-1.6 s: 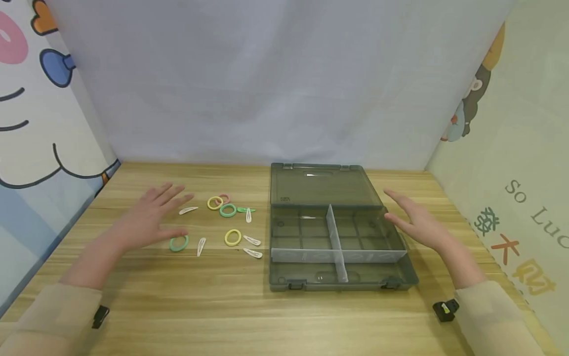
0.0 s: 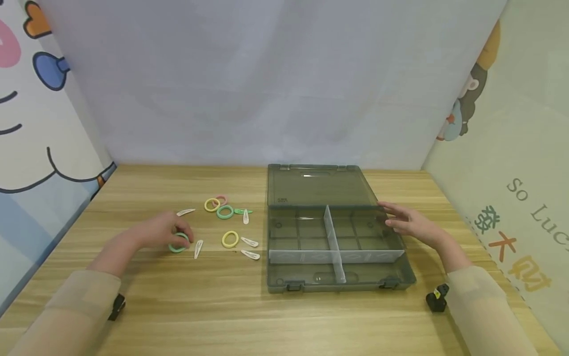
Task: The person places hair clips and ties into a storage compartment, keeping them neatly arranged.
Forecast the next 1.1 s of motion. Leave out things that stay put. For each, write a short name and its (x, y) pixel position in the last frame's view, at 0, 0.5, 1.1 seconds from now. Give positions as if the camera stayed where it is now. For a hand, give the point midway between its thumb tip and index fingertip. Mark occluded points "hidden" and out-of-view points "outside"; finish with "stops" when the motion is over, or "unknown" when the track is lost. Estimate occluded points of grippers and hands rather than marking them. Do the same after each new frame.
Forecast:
mint green hair tie: (178, 243) (193, 231) (221, 216)
left hand: (194, 240) (202, 227) (227, 209)

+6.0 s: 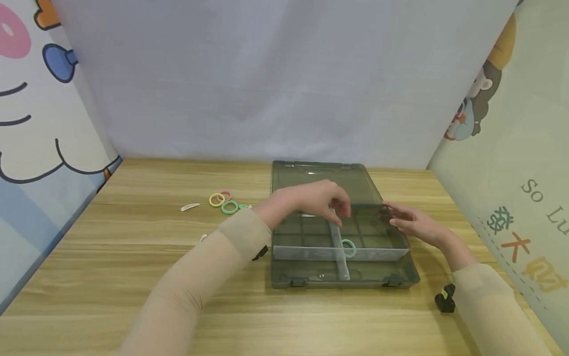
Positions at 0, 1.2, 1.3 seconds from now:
left hand: (337, 219) (265, 208) (260, 209)

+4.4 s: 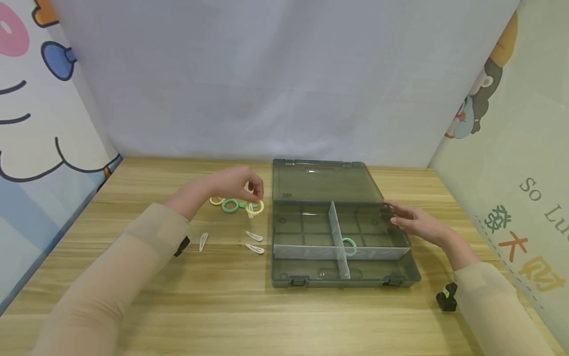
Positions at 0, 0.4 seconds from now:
yellow hair tie: (254, 207) (270, 199)
left hand: (257, 201) (271, 194)

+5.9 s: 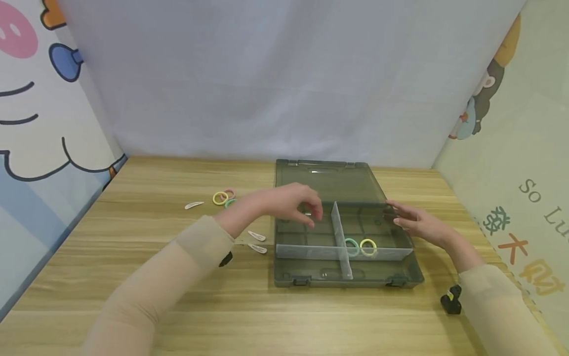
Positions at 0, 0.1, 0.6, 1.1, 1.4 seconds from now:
left hand: (311, 221) (308, 219) (285, 201) (258, 191) (247, 191)

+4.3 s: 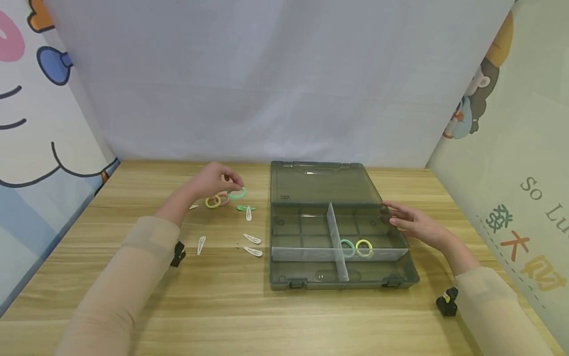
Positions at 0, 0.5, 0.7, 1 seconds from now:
mint green hair tie: (236, 192) (251, 182) (258, 178) (274, 171)
left hand: (241, 188) (255, 179) (261, 175) (274, 168)

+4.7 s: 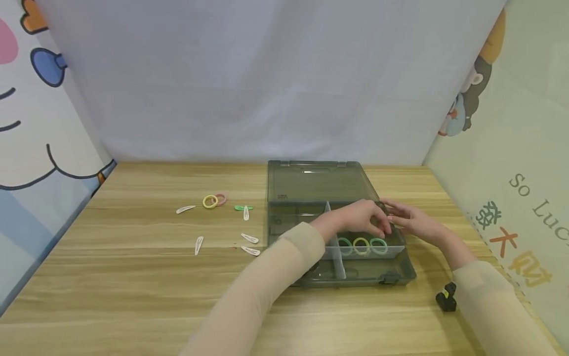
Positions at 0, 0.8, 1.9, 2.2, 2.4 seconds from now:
left hand: (378, 232) (361, 208) (299, 188) (278, 186) (266, 185)

